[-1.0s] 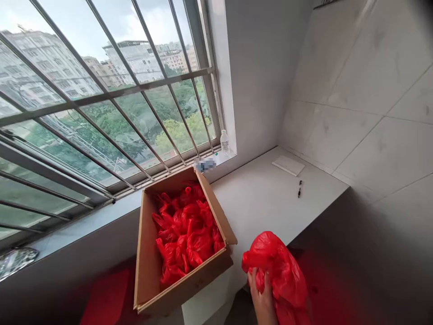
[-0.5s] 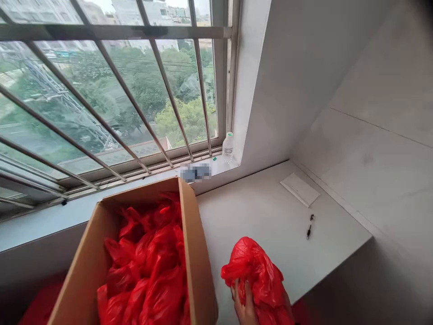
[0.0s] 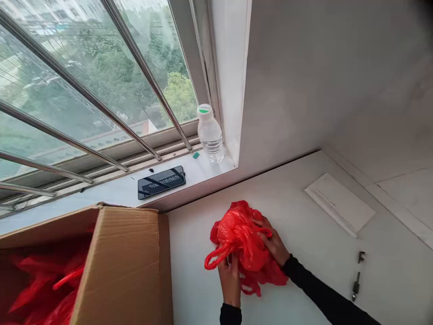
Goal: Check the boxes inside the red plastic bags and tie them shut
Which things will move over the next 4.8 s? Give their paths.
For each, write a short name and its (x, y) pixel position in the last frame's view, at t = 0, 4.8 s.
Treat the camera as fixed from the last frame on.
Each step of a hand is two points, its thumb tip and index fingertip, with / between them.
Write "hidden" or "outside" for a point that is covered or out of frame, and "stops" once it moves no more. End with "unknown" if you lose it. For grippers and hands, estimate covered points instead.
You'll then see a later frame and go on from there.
bunch of red plastic bags: (245, 244) (266, 264)
right hand: (258, 231)/(250, 221) outside/(293, 312)

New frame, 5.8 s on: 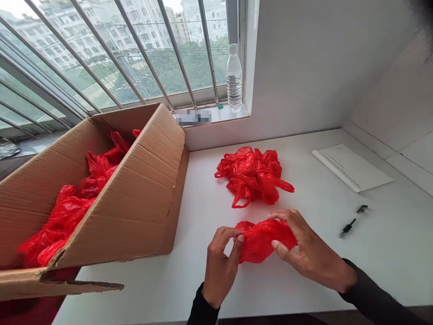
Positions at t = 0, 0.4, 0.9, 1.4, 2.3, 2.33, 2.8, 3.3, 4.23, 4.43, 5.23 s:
red plastic bag with small boxes: (264, 239) (264, 238) (267, 239) (262, 243) (262, 252) (261, 252) (257, 246) (255, 244) (256, 239) (257, 239) (253, 246)
left hand: (242, 237)/(246, 239) (228, 233)/(231, 226) (222, 233)/(222, 232) (232, 246)/(230, 268) (233, 266)/(224, 235) (235, 266)/(226, 236) (229, 257)/(214, 229) (230, 255)/(215, 227) (233, 256)/(222, 229) (236, 259)/(225, 232) (218, 252)/(208, 231)
right hand: (276, 239)/(268, 222) (285, 220)/(284, 221) (306, 229)/(297, 212) (275, 249)/(274, 255) unknown

